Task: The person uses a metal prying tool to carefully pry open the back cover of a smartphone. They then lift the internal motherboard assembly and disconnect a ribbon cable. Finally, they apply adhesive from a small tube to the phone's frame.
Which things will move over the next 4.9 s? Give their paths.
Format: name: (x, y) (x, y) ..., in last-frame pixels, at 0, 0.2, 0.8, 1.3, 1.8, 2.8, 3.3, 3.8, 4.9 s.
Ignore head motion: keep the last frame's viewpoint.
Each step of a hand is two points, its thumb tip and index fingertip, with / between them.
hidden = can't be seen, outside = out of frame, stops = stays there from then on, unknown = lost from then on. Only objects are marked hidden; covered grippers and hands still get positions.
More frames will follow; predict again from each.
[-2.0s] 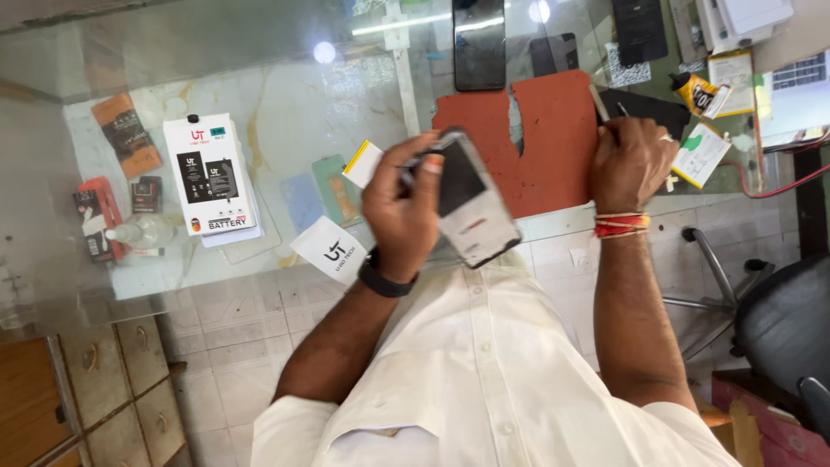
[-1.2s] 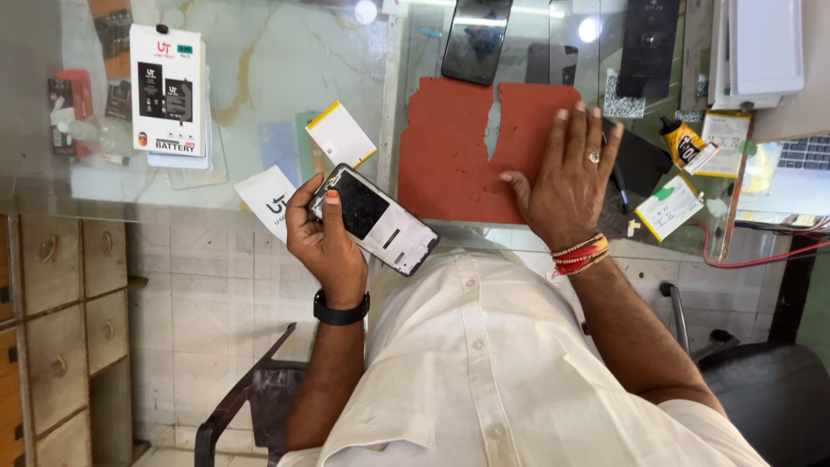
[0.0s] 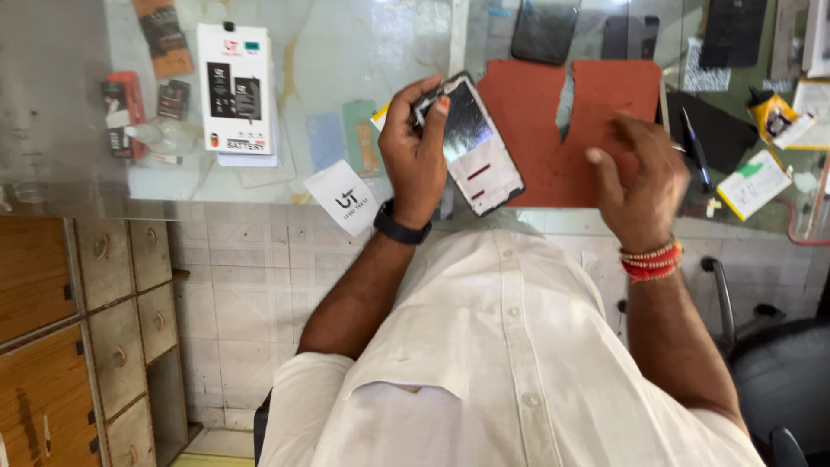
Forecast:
opened smartphone with exposed circuit board: (469, 144) (481, 136) (501, 150) (513, 186) (523, 187) (528, 175) stops
left hand: (442, 100)/(434, 81) (458, 98)/(449, 66) (420, 108)/(521, 57) (448, 118)/(530, 119) (473, 115)/(537, 133) (474, 108)/(551, 123) (476, 110)/(544, 118) (486, 121)/(541, 125) (512, 130)/(530, 124)
right hand: (584, 152)/(613, 119) (522, 193)/(532, 170) (510, 200)/(526, 165) (525, 170)/(530, 104) (533, 164)/(543, 107) (541, 153)/(541, 136) (540, 182)/(531, 144) (548, 154)/(540, 131) (586, 129)/(587, 92)

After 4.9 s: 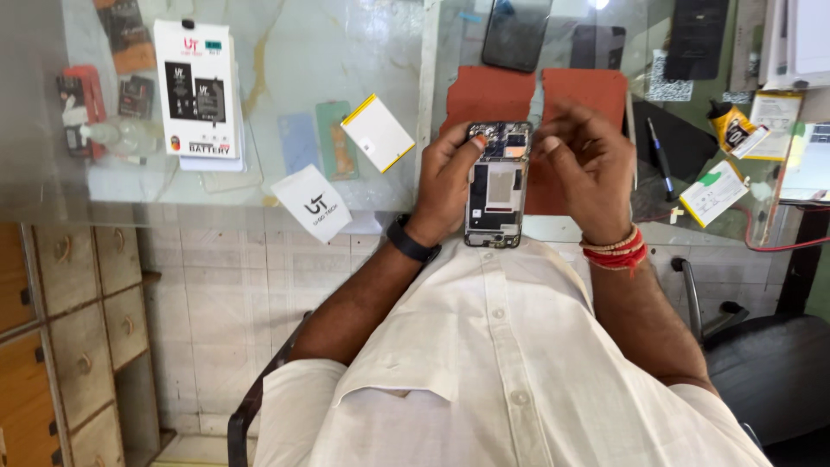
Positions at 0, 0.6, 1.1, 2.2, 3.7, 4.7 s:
left hand: (481, 138)/(498, 132) (496, 149)/(498, 134) (492, 160)/(497, 110) (496, 171)/(502, 107) (484, 148)/(467, 158) (483, 143)/(472, 125)
right hand: (551, 138)/(552, 102) (533, 140)/(527, 139) (537, 141)/(531, 116) (527, 170)/(539, 125) (537, 145)/(535, 118) (519, 146)/(516, 133)

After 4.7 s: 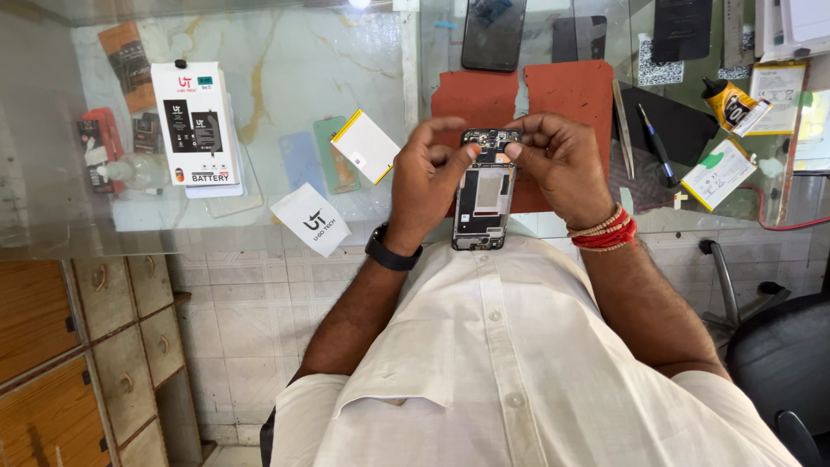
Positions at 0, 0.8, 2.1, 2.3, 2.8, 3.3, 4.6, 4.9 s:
left hand: (472, 146)/(460, 129) (475, 149)/(475, 151) (455, 134)/(466, 139) (450, 133)/(461, 137) (448, 140)/(457, 142) (444, 142)/(465, 139) stops
right hand: (510, 146)/(506, 132) (500, 147)/(496, 126) (481, 141)/(478, 125) (478, 139)/(471, 125) (475, 167)/(470, 126) (475, 167)/(478, 134) (480, 167)/(472, 154) (481, 168)/(473, 163)

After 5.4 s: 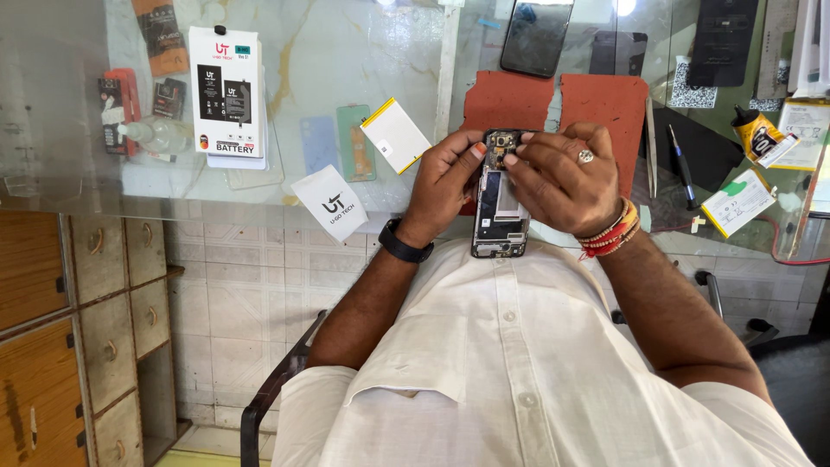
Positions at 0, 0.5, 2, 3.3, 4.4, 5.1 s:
right hand: (508, 165)/(508, 158) (508, 172)/(507, 147) (505, 168)/(498, 153) (529, 137)/(536, 131) (525, 168)/(524, 150) (528, 170)/(515, 156)

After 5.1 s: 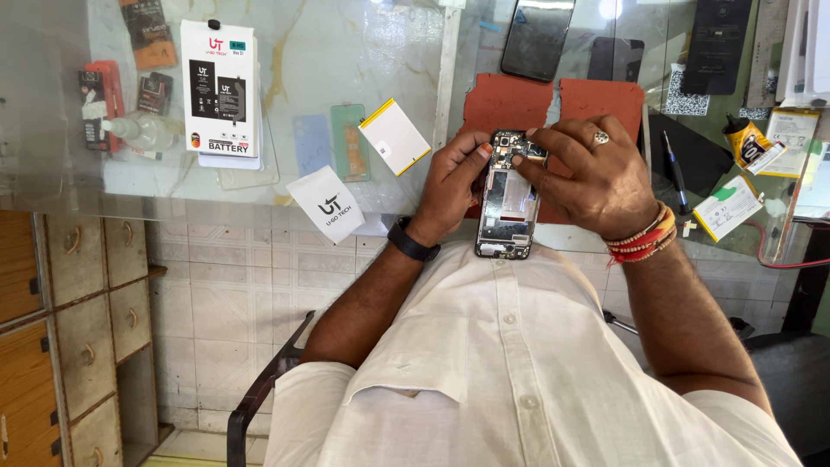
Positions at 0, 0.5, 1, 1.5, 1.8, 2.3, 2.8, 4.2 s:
left hand: (487, 147)/(501, 149) (496, 154)/(505, 151) (490, 156)/(503, 154) (494, 157)/(500, 157) (487, 155)/(493, 157) (497, 149)/(501, 144) (493, 141)/(503, 133) (470, 132)/(491, 149)
right hand: (528, 175)/(516, 160) (526, 175)/(516, 161) (525, 182)/(510, 166) (518, 177)/(501, 164) (564, 144)/(559, 124) (533, 149)/(528, 145) (534, 152)/(531, 148) (533, 139)/(530, 139)

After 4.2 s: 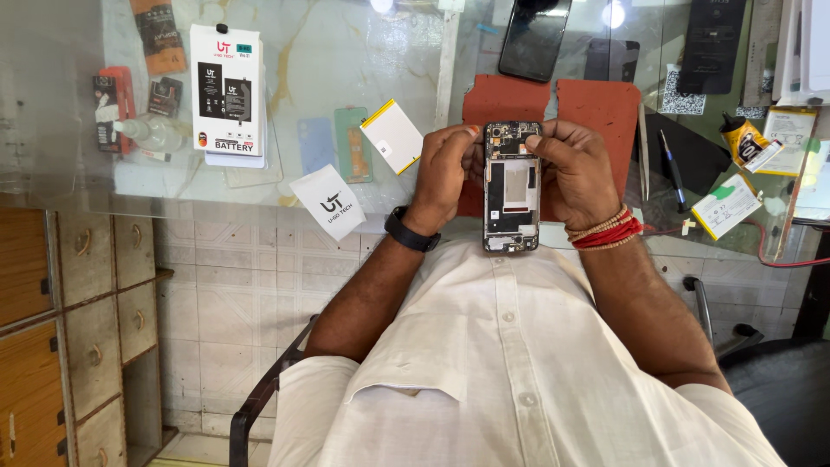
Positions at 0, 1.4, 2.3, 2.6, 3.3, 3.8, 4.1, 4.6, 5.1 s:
opened smartphone with exposed circuit board: (512, 187) (489, 173) (507, 185) (514, 191) (527, 200) (542, 183) (544, 144) (500, 138) (447, 110)
left hand: (470, 132)/(491, 149) (488, 123)/(483, 131) (505, 140)/(512, 137) (508, 142)/(516, 141) (483, 134)/(495, 128) (519, 151)/(511, 129) (543, 165)/(536, 139) (514, 161)/(505, 138) (452, 122)/(468, 98)
right hand: (532, 138)/(529, 138) (534, 159)/(517, 151) (540, 139)/(530, 152) (531, 144)/(523, 142) (543, 155)/(545, 155) (557, 147)/(568, 143) (543, 147)/(561, 140) (503, 174)/(505, 149) (411, 249)/(442, 128)

